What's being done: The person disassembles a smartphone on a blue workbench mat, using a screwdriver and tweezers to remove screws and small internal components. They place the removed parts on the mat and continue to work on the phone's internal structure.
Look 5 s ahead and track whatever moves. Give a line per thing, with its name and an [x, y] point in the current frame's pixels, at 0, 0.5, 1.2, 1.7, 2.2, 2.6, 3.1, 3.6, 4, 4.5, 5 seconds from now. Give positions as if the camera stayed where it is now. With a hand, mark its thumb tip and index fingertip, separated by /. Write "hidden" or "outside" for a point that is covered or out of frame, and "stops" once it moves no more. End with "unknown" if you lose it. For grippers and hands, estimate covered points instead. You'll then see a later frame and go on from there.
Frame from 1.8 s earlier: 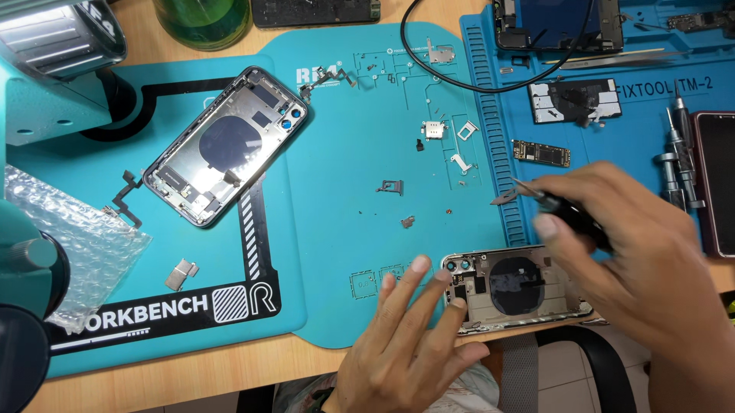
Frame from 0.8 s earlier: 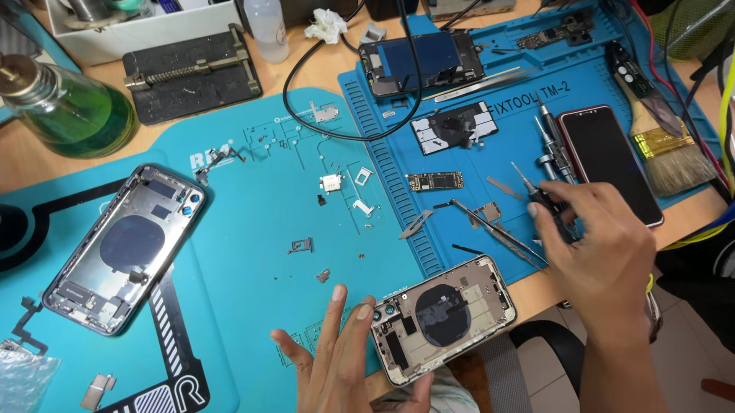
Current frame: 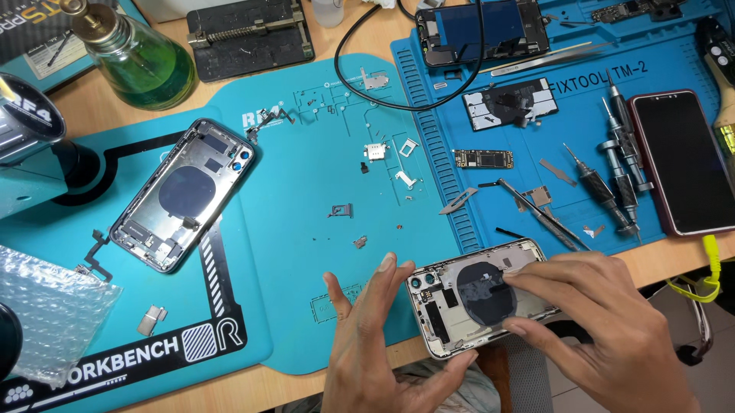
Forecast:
precision screwdriver with dark grip: [598, 189] [598, 189] [598, 189] [598, 189] [598, 189] [598, 189] [599, 183] [617, 282] [504, 333] [609, 218] [574, 194]
left hand: [473, 353]/[388, 261] [469, 355]/[393, 267] [472, 355]/[408, 279] [473, 354]/[419, 286] [483, 356]/[427, 302] [477, 358]/[413, 287] [487, 365]/[415, 281] [485, 363]/[411, 284] [490, 364]/[413, 285] [488, 371]/[408, 287] [486, 369]/[406, 285]
right hand: [512, 326]/[512, 279] [491, 297]/[489, 267] [522, 293]/[528, 269] [546, 272]/[555, 259] [537, 287]/[548, 263] [499, 289]/[500, 270] [605, 204]/[609, 186] [622, 319]/[631, 282] [491, 347]/[526, 301] [602, 217]/[618, 222] [617, 190]/[637, 170]

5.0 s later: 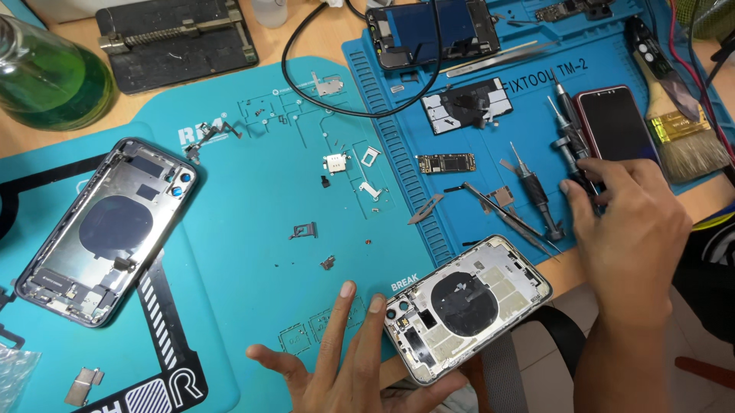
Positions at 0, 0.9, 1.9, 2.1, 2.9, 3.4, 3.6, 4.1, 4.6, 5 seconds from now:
gray precision screwdriver with dark grip: [578, 174] hidden [442, 339] [445, 339] [434, 337] [434, 343] [420, 337] [423, 338] [423, 332] [436, 343]
left hand: [465, 382]/[378, 303] [466, 383]/[395, 322] [453, 363]/[401, 343] [457, 364]/[401, 344] [455, 383]/[393, 341] [445, 384]/[394, 344] [448, 382]/[393, 341] [450, 386]/[393, 340] [453, 386]/[393, 344] [442, 371]/[397, 339]

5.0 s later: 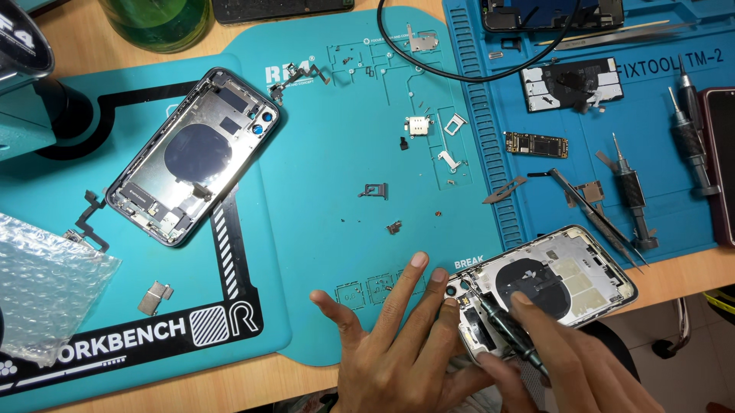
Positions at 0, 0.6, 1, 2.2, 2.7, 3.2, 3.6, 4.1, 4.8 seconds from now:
gray precision screwdriver with dark grip: [502, 322] [492, 309] [493, 308] [494, 311] [500, 319] [497, 316] [491, 305] [492, 306] [502, 320]
left hand: [506, 352]/[456, 311] [520, 370]/[454, 314] [520, 360]/[454, 311] [514, 369]/[453, 310] [515, 367]/[452, 312] [518, 371]/[454, 309] [521, 368]/[453, 313] [517, 367]/[454, 308] [516, 373]/[453, 304]
right hand: [493, 355]/[511, 297] [499, 349]/[501, 303] [506, 345]/[503, 307] [497, 351]/[507, 306] [497, 352]/[508, 299] [498, 350]/[503, 302] [507, 346]/[501, 305] [511, 347]/[502, 314] [502, 346]/[512, 299]

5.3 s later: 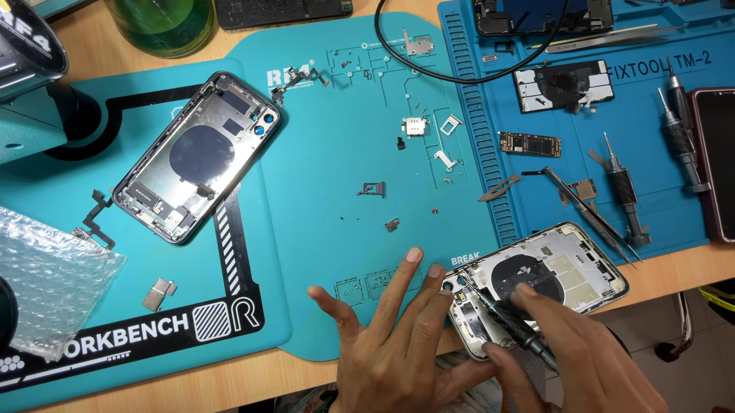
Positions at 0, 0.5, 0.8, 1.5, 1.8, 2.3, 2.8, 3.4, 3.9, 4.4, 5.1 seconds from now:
gray precision screwdriver with dark grip: [505, 319] [492, 302] [491, 301] [513, 316] [492, 319] [489, 319] [484, 319] [470, 317] [475, 312] [487, 321] [503, 311]
left hand: [510, 364]/[448, 298] [514, 363]/[448, 293] [510, 360]/[451, 296] [515, 361]/[447, 291] [511, 356]/[439, 278] [506, 342]/[437, 274] [491, 332]/[437, 276] [483, 339]/[435, 284] [498, 354]/[434, 282] [498, 351]/[432, 281] [510, 356]/[432, 272]
right hand: [501, 348]/[512, 288] [507, 350]/[500, 307] [505, 344]/[501, 301] [514, 334]/[505, 301] [500, 339]/[493, 305] [494, 336]/[490, 301] [487, 339]/[485, 306] [460, 340]/[466, 294] [474, 341]/[467, 305] [492, 348]/[490, 297] [501, 338]/[506, 292]

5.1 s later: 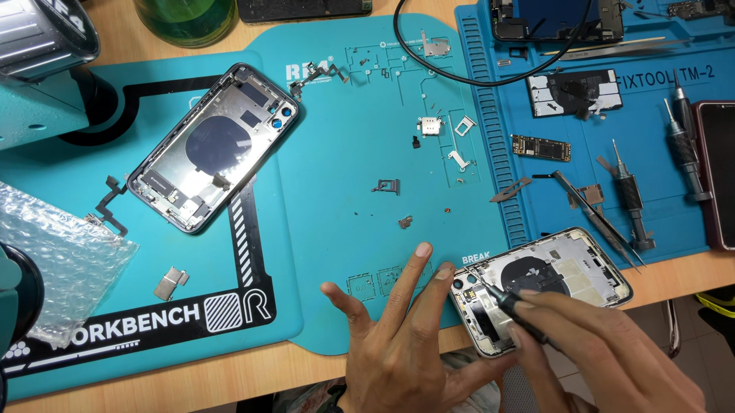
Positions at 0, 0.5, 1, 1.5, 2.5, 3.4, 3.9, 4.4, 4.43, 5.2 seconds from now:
gray precision screwdriver with dark grip: [514, 309] [496, 242] [491, 235] [518, 276] [505, 301] [500, 304] [495, 307] [504, 314] [502, 313] [497, 310]
left hand: [521, 353]/[447, 269] [520, 359]/[451, 310] [518, 356]/[452, 308] [523, 357]/[454, 290] [525, 355]/[463, 283] stops
right hand: [512, 336]/[518, 290] [492, 256]/[480, 230] [498, 268]/[448, 222] [513, 297]/[499, 242] [517, 341]/[515, 306] [502, 362]/[501, 317] [505, 344]/[505, 302] [501, 352]/[509, 293] [505, 349]/[507, 296] [500, 351]/[502, 299]

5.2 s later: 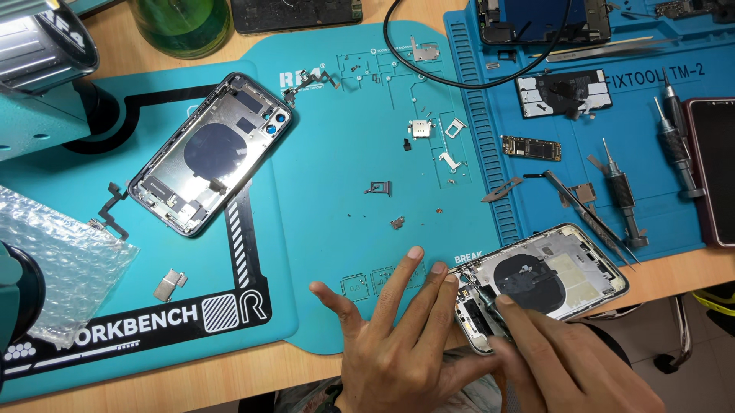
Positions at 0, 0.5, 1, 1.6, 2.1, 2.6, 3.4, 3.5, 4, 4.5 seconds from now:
gray precision screwdriver with dark grip: [490, 309] [489, 299] [492, 297] [494, 296] [685, 200] [668, 179] stops
curved metal tweezers: [589, 216] [589, 216] [589, 216] [589, 216] [589, 216] [593, 201] [553, 244] [536, 243] stops
right hand: [495, 350]/[496, 298] [506, 342]/[495, 302] [511, 340]/[495, 301] [509, 323]/[502, 297] [668, 206]/[691, 185] [590, 227]/[591, 191] [516, 271]/[518, 253] [504, 270]/[504, 256] stops

